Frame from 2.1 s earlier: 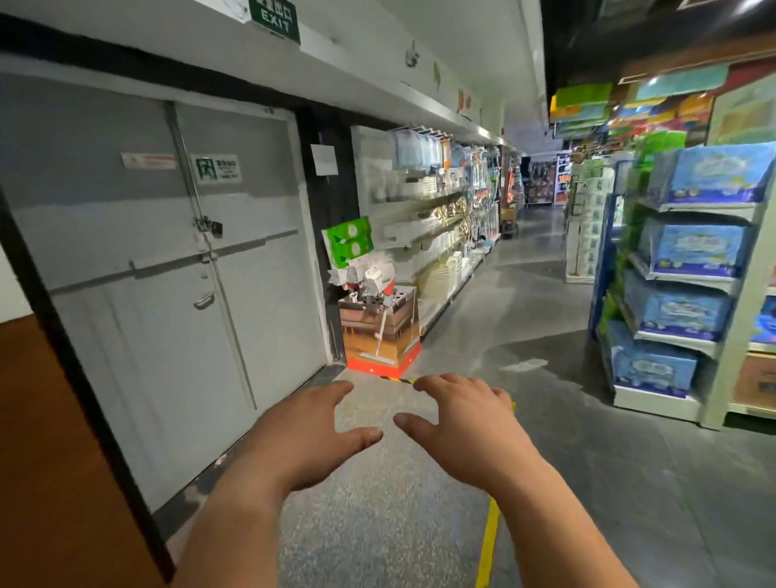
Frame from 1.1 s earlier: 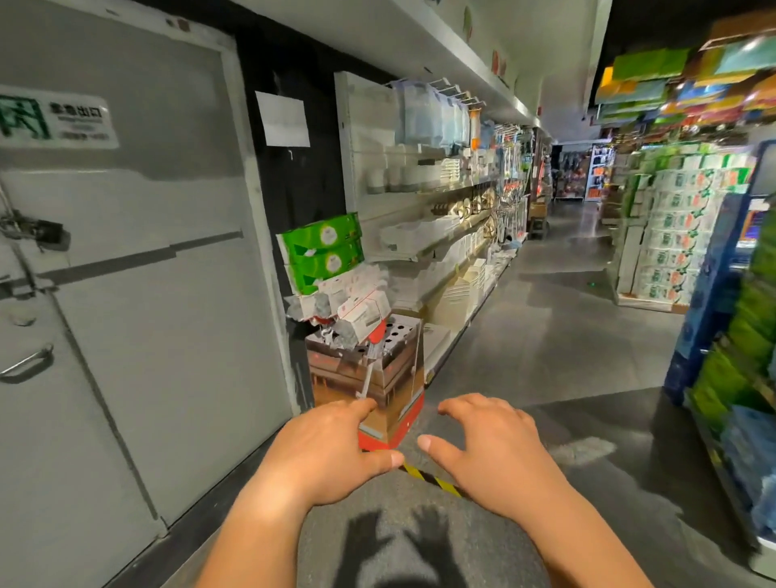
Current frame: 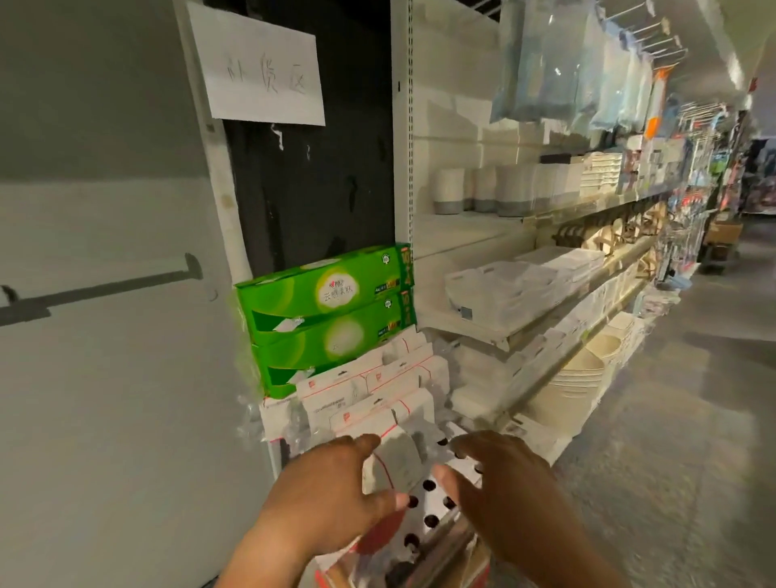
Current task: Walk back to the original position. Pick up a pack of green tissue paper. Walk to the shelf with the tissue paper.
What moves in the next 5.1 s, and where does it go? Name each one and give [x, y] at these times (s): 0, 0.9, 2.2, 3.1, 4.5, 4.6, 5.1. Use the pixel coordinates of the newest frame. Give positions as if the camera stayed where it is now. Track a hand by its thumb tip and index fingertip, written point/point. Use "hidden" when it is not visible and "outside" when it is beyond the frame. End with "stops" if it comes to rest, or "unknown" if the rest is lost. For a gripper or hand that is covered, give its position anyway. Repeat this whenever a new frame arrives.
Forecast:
green tissue paper pack: [325, 289] [325, 289] [349, 276] [156, 356] hidden hidden hidden
left hand: [410, 489]/[384, 426] [359, 288]/[333, 267] [325, 298]/[308, 259] [103, 451]/outside unknown
right hand: [430, 458]/[441, 430] [384, 282]/[383, 271] [376, 281]/[342, 249] [223, 350]/[132, 286] unknown

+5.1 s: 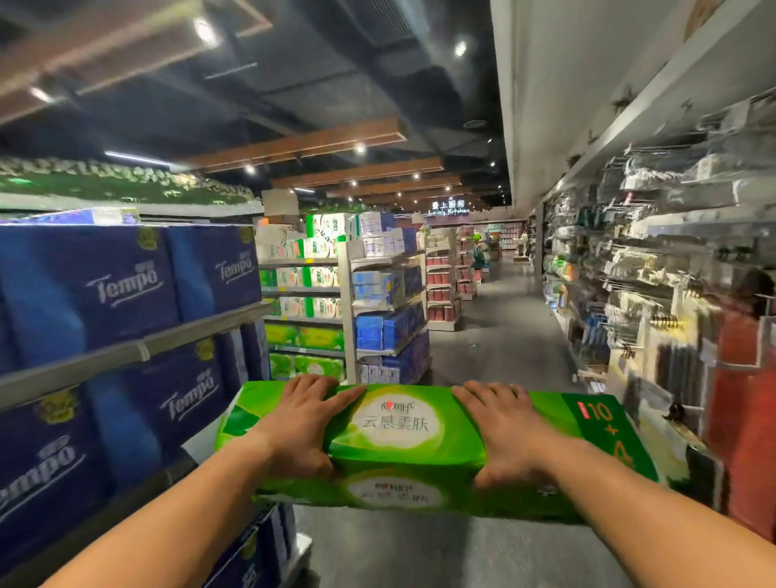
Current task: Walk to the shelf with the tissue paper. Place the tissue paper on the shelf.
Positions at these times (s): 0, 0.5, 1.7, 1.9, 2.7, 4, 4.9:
green tissue paper pack: [430, 444] [395, 340] [330, 291] [311, 285] [238, 276] [178, 259] [195, 236]
left hand: [340, 469]/[363, 378] [354, 354]/[360, 311] [313, 297]/[309, 280] [296, 289]/[293, 273] [225, 280]/[221, 266] [164, 264]/[166, 251] [184, 240]/[186, 230]
right hand: [471, 480]/[454, 380] [415, 352]/[405, 310] [340, 293]/[330, 277] [321, 286]/[314, 271] [248, 277]/[238, 264] [184, 263]/[181, 250] [197, 241]/[194, 229]

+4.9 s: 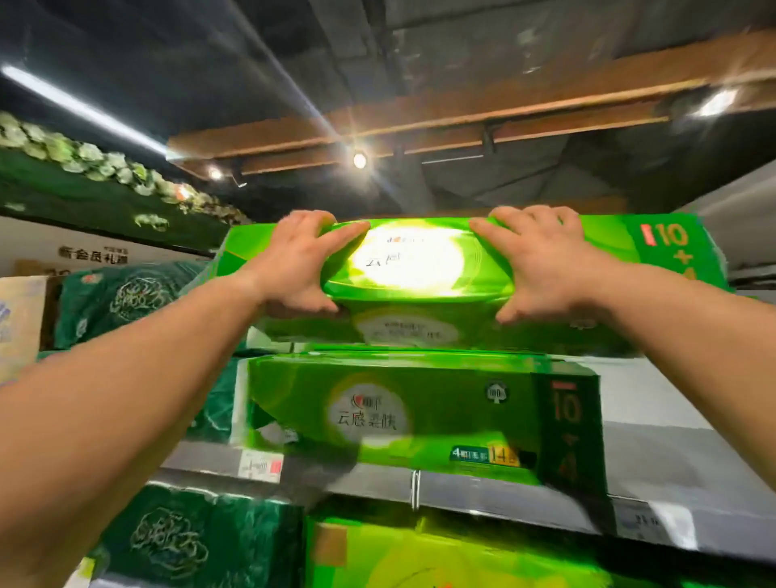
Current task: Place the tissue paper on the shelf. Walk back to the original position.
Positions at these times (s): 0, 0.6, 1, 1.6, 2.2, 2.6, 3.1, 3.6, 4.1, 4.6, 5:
green tissue paper pack: [455, 281] [404, 307] [409, 315] [416, 318] [383, 317] [383, 317] hidden hidden hidden hidden hidden
left hand: [346, 312]/[359, 228] [342, 321]/[361, 262] [363, 319]/[370, 274] [384, 294]/[371, 282] [389, 344]/[379, 312] [662, 573]/[613, 460] unknown
right hand: [490, 325]/[469, 218] [435, 320]/[424, 256] [425, 313]/[444, 270] [420, 279]/[447, 281] [406, 332]/[438, 322] [705, 562]/outside unknown

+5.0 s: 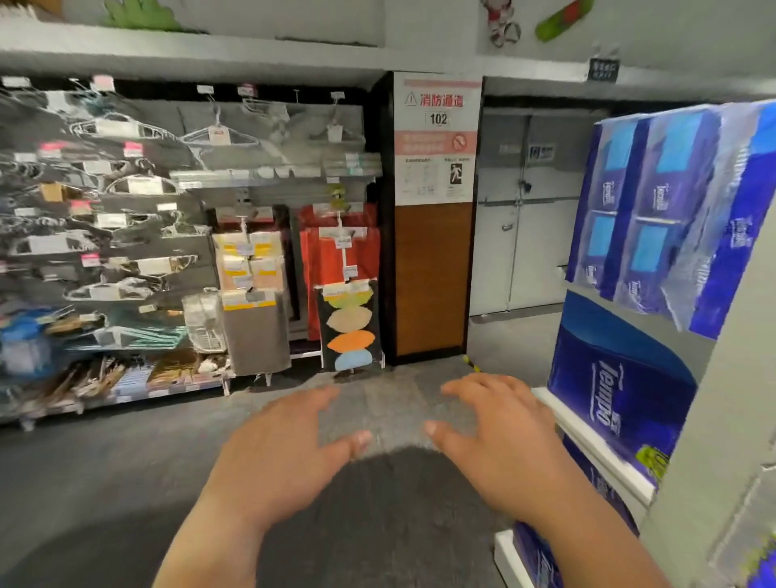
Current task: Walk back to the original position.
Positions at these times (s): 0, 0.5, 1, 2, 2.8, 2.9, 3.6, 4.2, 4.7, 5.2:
left hand: [369, 424]/[342, 372] [407, 292]/[395, 281] [441, 246]/[434, 236] [567, 214]/[566, 206] [660, 215]/[660, 208] [669, 214]/[668, 208] [697, 208]/[693, 204] [685, 207]/[677, 204] [659, 206]/[650, 204] [635, 208]/[625, 207]
right hand: [424, 415]/[434, 379] [426, 290]/[435, 282] [456, 245]/[466, 245] [578, 217]/[592, 213] [666, 215]/[679, 213] [676, 213]/[687, 212] [702, 206]/[708, 205] [688, 206]/[689, 204] [666, 204]/[664, 202] [643, 204]/[642, 202]

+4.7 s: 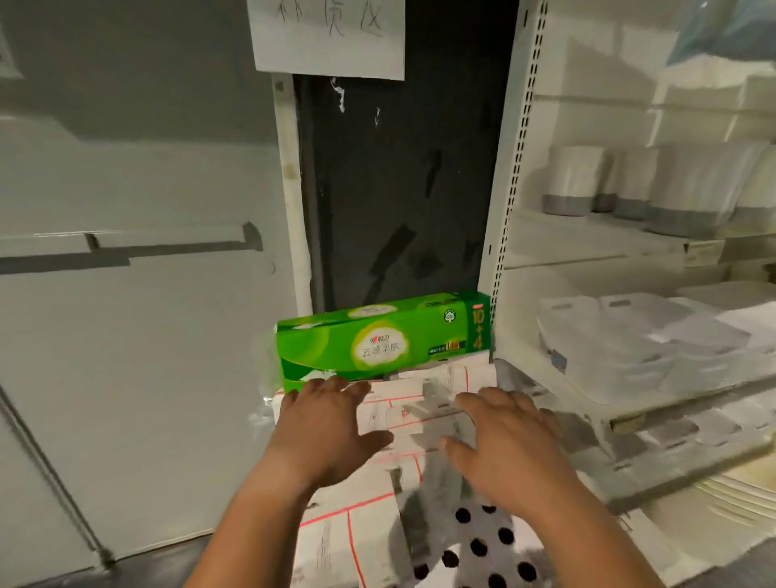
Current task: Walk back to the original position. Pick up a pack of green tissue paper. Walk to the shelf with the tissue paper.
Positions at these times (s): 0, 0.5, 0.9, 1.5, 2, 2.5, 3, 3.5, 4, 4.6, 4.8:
green tissue paper pack: [383, 338] [383, 338] [386, 337] [392, 343] [383, 334] [278, 365] outside hidden hidden hidden hidden
left hand: [393, 430]/[373, 379] [376, 344]/[355, 319] [360, 340]/[332, 309] [355, 354]/[351, 303] [351, 346]/[346, 293] [236, 428]/[207, 334] unknown
right hand: [440, 429]/[453, 384] [407, 327]/[419, 310] [406, 321]/[413, 289] [433, 347]/[423, 315] [440, 331]/[412, 286] [361, 351]/[313, 295] outside unknown

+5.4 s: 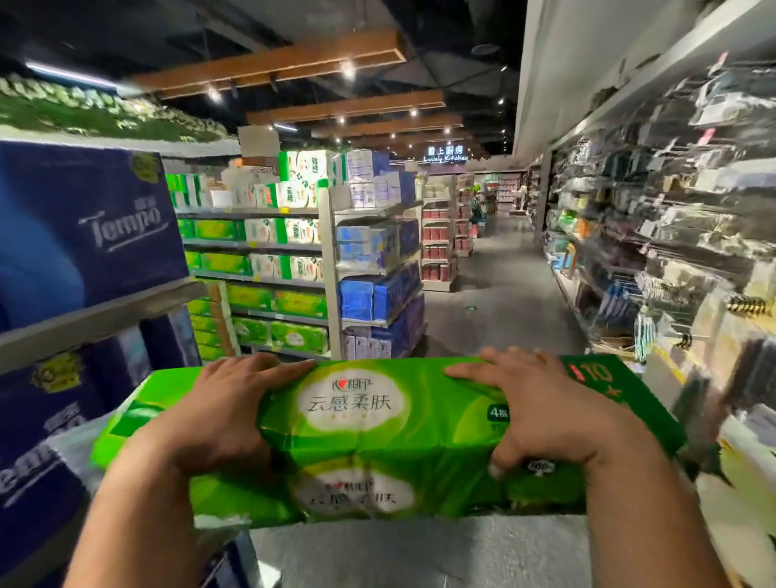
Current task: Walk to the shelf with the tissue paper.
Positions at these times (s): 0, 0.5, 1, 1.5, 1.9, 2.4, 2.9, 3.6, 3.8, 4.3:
green tissue paper pack: [386, 436] [369, 307] [326, 263] [278, 244] [237, 233] [182, 225] [148, 225] [118, 209] [122, 204] [130, 181]
left hand: [294, 469]/[322, 350] [328, 320]/[335, 274] [294, 272]/[297, 248] [249, 252]/[249, 232] [213, 239]/[214, 223] [158, 231]/[161, 214] [125, 228]/[128, 215] [97, 213]/[104, 199] [105, 208]/[109, 193] [118, 185]/[121, 172]
right hand: [489, 474]/[441, 358] [412, 312]/[389, 274] [354, 264]/[335, 242] [299, 246]/[285, 228] [256, 235]/[241, 220] [201, 228]/[188, 213] [164, 226]/[154, 213] [130, 211]/[124, 198] [131, 207]/[128, 193] [137, 186]/[132, 172]

